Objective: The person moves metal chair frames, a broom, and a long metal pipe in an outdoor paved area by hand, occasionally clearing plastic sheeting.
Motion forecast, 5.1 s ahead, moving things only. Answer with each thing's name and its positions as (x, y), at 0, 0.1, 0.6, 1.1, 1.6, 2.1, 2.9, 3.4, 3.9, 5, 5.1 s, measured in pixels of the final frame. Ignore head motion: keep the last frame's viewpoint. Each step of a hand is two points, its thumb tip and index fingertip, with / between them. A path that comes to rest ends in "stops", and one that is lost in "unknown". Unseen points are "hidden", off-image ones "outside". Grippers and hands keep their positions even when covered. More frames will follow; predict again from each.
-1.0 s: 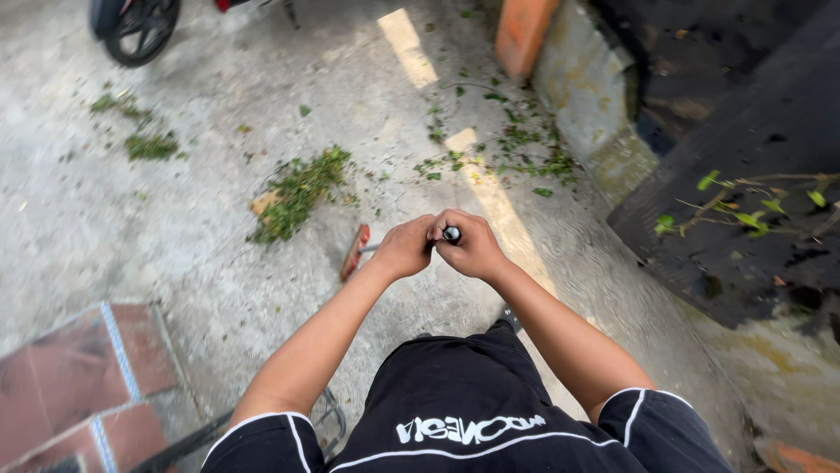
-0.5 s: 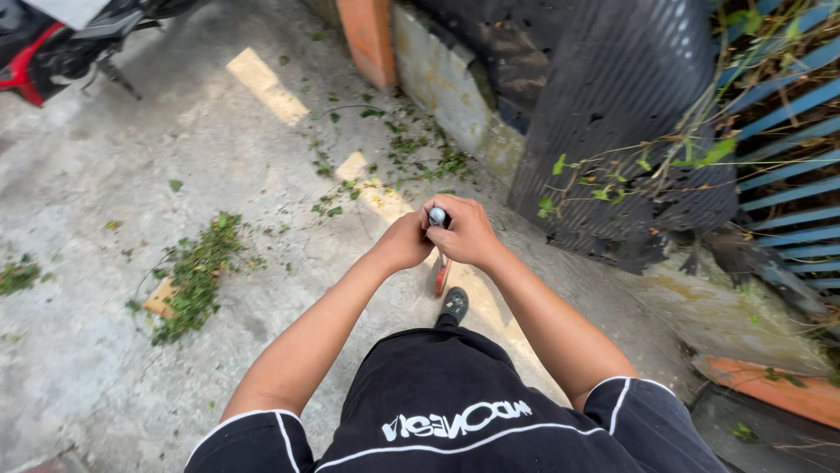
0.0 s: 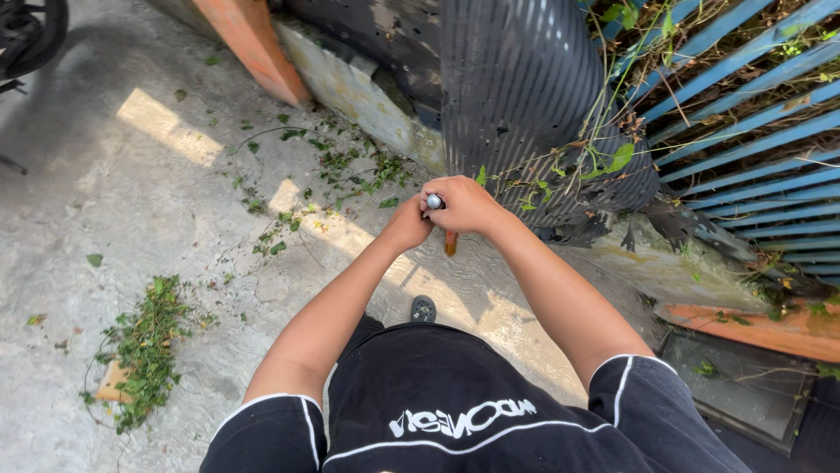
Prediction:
broom with metal handle and red head: (442, 223) (446, 212) (435, 166) (403, 126) (407, 127) (399, 114) (377, 115) (366, 127) (270, 178) (336, 131) (322, 129)
left hand: (433, 216)/(438, 204) (439, 206)/(442, 193) (442, 183)/(446, 172) (403, 141)/(407, 131) (410, 142)/(418, 134) (402, 124)/(409, 118) (400, 133)/(404, 125) (388, 140)/(388, 129) (327, 167)/(324, 164) (357, 129)/(355, 123) (353, 126)/(351, 122)
right hand: (432, 215)/(428, 207) (440, 202)/(437, 195) (436, 168)/(429, 167) (393, 120)/(393, 120) (392, 119)/(388, 118) (389, 106)/(388, 106) (390, 120)/(390, 120) (360, 124)/(358, 123) (315, 157)/(316, 156) (332, 115)/(329, 112) (330, 112)/(328, 109)

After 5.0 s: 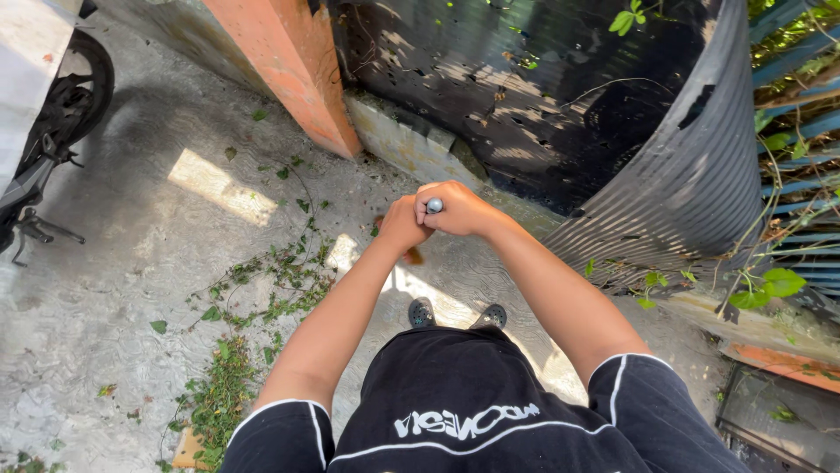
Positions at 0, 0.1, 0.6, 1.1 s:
broom with metal handle and red head: (419, 229) (406, 229) (439, 186) (421, 212)
left hand: (432, 220)/(428, 212) (431, 220)/(427, 214) (446, 185)/(445, 178) (442, 194)/(433, 189)
right hand: (426, 221)/(423, 219) (425, 220)/(424, 217) (437, 189)/(430, 186) (437, 192)/(437, 192)

